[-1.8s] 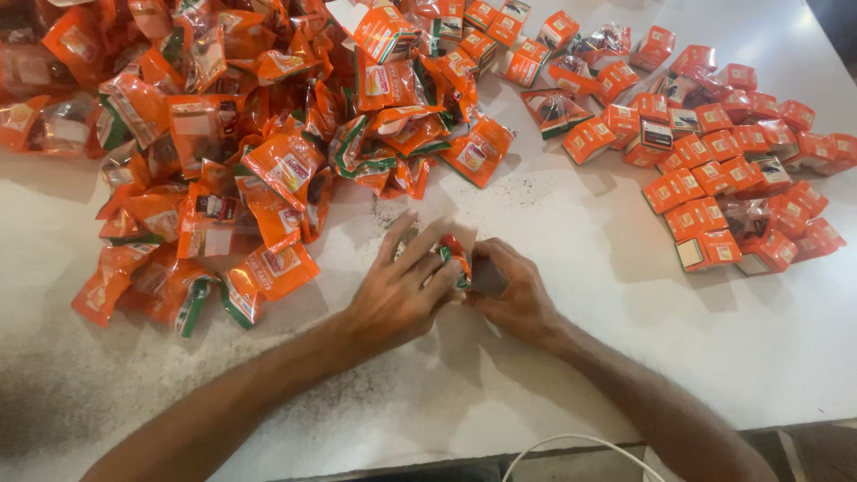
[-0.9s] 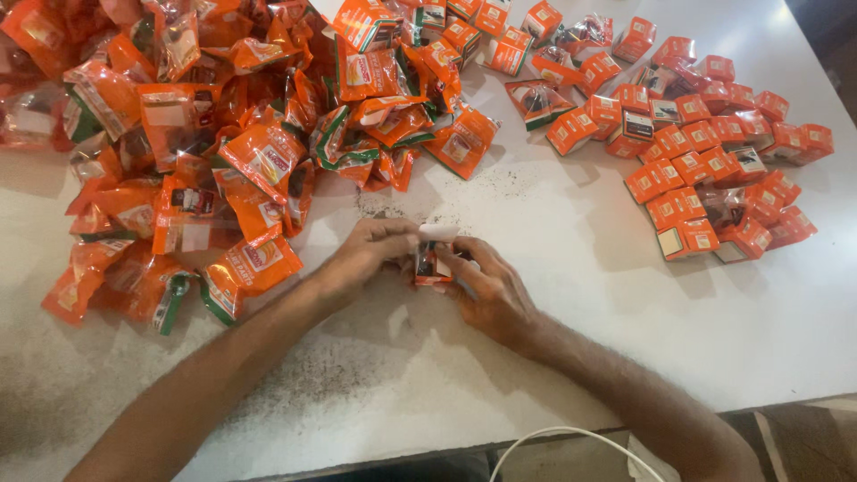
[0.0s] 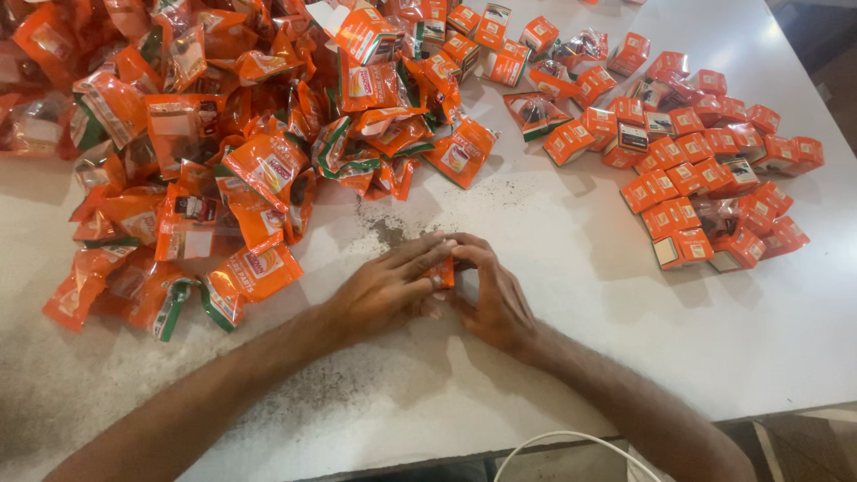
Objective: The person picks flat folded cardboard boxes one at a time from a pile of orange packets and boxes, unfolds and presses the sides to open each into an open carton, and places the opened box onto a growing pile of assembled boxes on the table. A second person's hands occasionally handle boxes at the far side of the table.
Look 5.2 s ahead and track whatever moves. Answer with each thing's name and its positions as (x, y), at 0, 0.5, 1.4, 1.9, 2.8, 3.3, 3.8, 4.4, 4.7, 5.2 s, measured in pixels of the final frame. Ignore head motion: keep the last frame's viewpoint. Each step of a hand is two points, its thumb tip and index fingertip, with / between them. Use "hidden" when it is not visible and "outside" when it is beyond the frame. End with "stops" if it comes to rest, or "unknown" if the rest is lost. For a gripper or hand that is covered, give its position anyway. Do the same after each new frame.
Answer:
small orange carton: (443, 272) (541, 146) stops
small orange carton: (366, 35) (372, 31) (455, 251) (444, 262) (449, 248) (443, 264) (433, 263) (426, 270) (435, 273) (436, 276)
orange and green plastic packet: (355, 173) (355, 173) (363, 199) (396, 246) (445, 246) (437, 259) (430, 271) hidden hidden hidden
left hand: (440, 311)/(433, 290) (392, 53)/outside (360, 242)/(374, 199) (397, 285)/(379, 251) (426, 292)/(437, 274) (432, 266)/(427, 250) (429, 254)/(433, 250) (415, 259)/(422, 259) (422, 293)/(433, 263) (424, 300)/(422, 286)
right hand: (444, 294)/(460, 253) (473, 242)/(503, 191) (449, 273)/(469, 225) (434, 290)/(444, 251) (433, 292)/(444, 242) (428, 289)/(455, 236) (429, 289)/(462, 246) (422, 295)/(430, 256) (427, 297)/(452, 262) (430, 296)/(447, 262)

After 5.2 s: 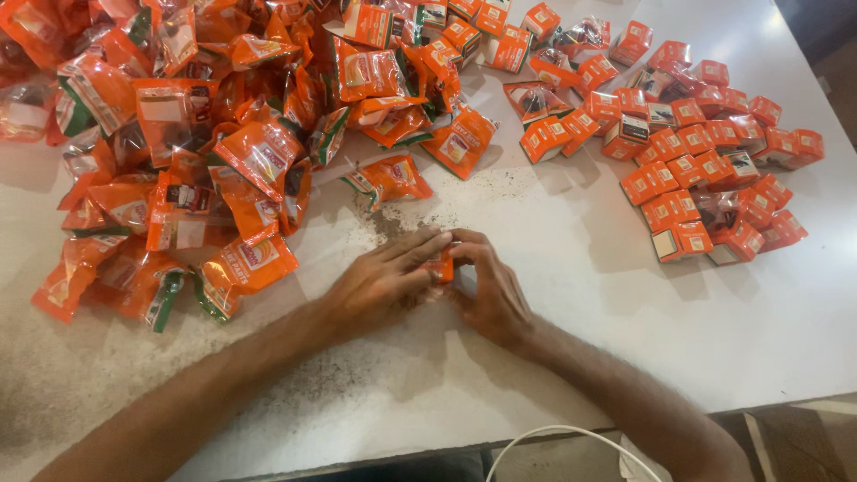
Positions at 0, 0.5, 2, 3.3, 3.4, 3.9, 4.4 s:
small orange carton: (442, 266) (537, 161) stops
small orange carton: (367, 24) (378, 14) (469, 266) (460, 266) (445, 258) (444, 263) (440, 267)
orange and green plastic packet: (390, 181) (390, 181) (451, 276) (453, 260) (444, 258) (445, 267) hidden
left hand: (434, 291)/(432, 278) (420, 21)/outside (444, 295)/(457, 261) (436, 262)/(447, 234) (452, 255)/(426, 197) (431, 258)/(444, 241) (448, 255)/(434, 238)
right hand: (439, 287)/(456, 253) (462, 236)/(485, 189) (448, 285)/(449, 252) (442, 287)/(454, 248) (440, 289)/(456, 245) (444, 289)/(477, 239) (443, 292)/(456, 257)

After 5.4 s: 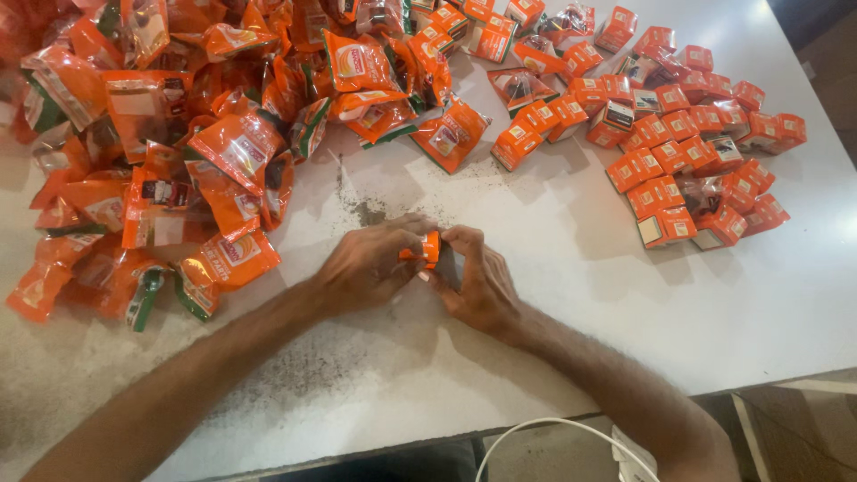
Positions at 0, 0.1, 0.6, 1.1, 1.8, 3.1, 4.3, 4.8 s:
small orange carton: (426, 249) (429, 251) (505, 159) (532, 157) stops
small orange carton: hidden hidden hidden hidden (451, 234) (421, 242) (432, 242) (500, 139)
orange and green plastic packet: (450, 134) (450, 134) (450, 134) (450, 134) (451, 123) (416, 243) hidden hidden
left hand: (420, 264)/(418, 249) (420, 275)/(420, 257) (382, 142)/(385, 110) unknown
right hand: (425, 274)/(453, 233) (424, 275)/(450, 229) (491, 179)/(508, 135) (468, 208)/(484, 169) (447, 256)/(453, 202) (412, 271)/(437, 218) (419, 265)/(449, 231) (448, 217)/(473, 168)

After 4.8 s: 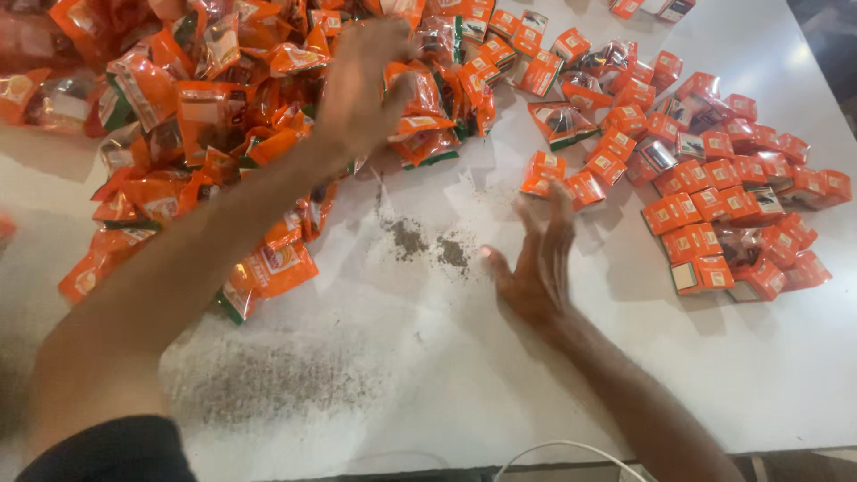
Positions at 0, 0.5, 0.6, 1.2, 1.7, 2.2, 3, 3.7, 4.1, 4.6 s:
small orange carton: (544, 174) (558, 156) stops
small orange carton: hidden hidden (476, 132) (462, 259) (455, 265) (471, 271) (447, 266) (446, 265) (451, 267) (454, 269)
orange and green plastic packet: hidden hidden hidden (371, 180) (414, 245) (447, 280) (443, 268) (444, 266) hidden hidden
right hand: (489, 248)/(522, 204) (471, 253)/(518, 195) (463, 266)/(525, 196) (455, 282)/(470, 242) (454, 292)/(464, 253) (460, 291)/(461, 245) (456, 292)/(463, 249) (456, 289)/(452, 253) (450, 289)/(460, 267) (448, 288)/(480, 259)

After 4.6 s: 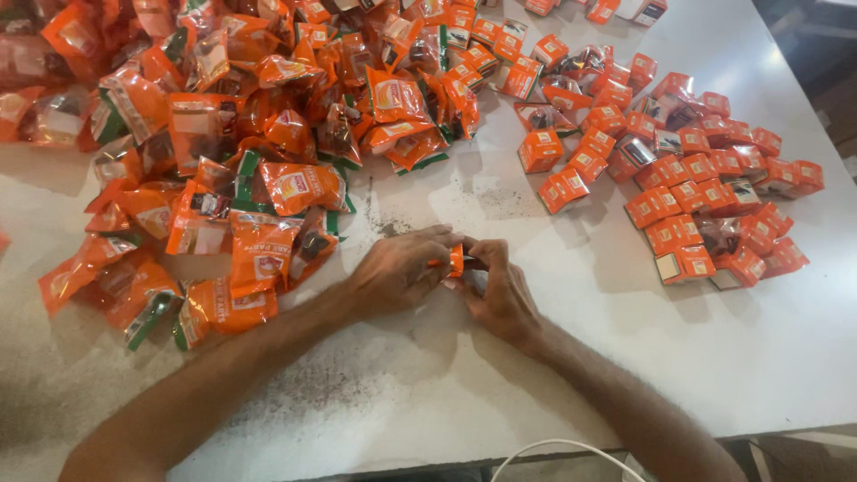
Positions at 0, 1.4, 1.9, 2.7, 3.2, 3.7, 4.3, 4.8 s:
small orange carton: (454, 261) (521, 159) stops
small orange carton: hidden (465, 218) (463, 243) (459, 261) (458, 259) (439, 261) (431, 263) (442, 268)
orange and green plastic packet: (399, 135) (399, 135) (390, 115) (446, 260) (445, 264) (436, 265) hidden hidden
left hand: (443, 276)/(445, 263) (471, 261)/(506, 236) (434, 146)/(422, 120) (455, 282)/(443, 276) (457, 291)/(447, 261) (437, 255)/(434, 243) (436, 251)/(433, 249) (432, 285)/(436, 268)
right hand: (449, 281)/(478, 251) (478, 251)/(486, 206) (462, 267)/(478, 226) (451, 286)/(457, 249) (446, 290)/(456, 246) (438, 289)/(459, 240) (439, 287)/(444, 259) (436, 290)/(463, 256)

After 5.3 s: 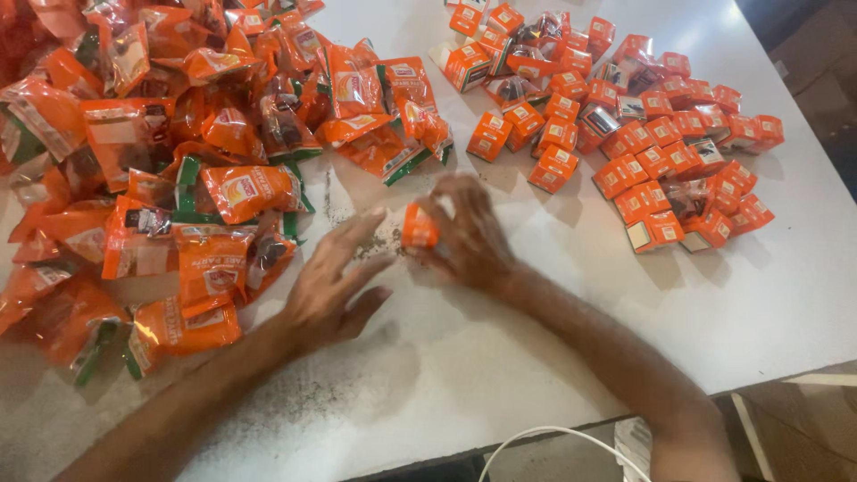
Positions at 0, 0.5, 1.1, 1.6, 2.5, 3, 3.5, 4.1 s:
small orange carton: (466, 66) (466, 66) (481, 118) (422, 232) (400, 242) (390, 249) (390, 250) (398, 256)
orange and green plastic packet: (386, 151) (386, 151) (394, 217) (390, 275) (392, 252) (385, 247) hidden hidden
left hand: (391, 286)/(389, 256) (394, 261)/(398, 226) (383, 233)/(404, 199) (412, 302)/(383, 285) (400, 258)/(392, 223) (392, 250)/(395, 235) (396, 240)/(390, 233) (390, 273)/(393, 257)
right hand: (419, 245)/(428, 194) (478, 68)/(484, 9) (458, 128)/(486, 86) (432, 258)/(421, 208) (404, 280)/(399, 235) (406, 276)/(400, 227) (403, 275)/(407, 238) (401, 278)/(425, 245)

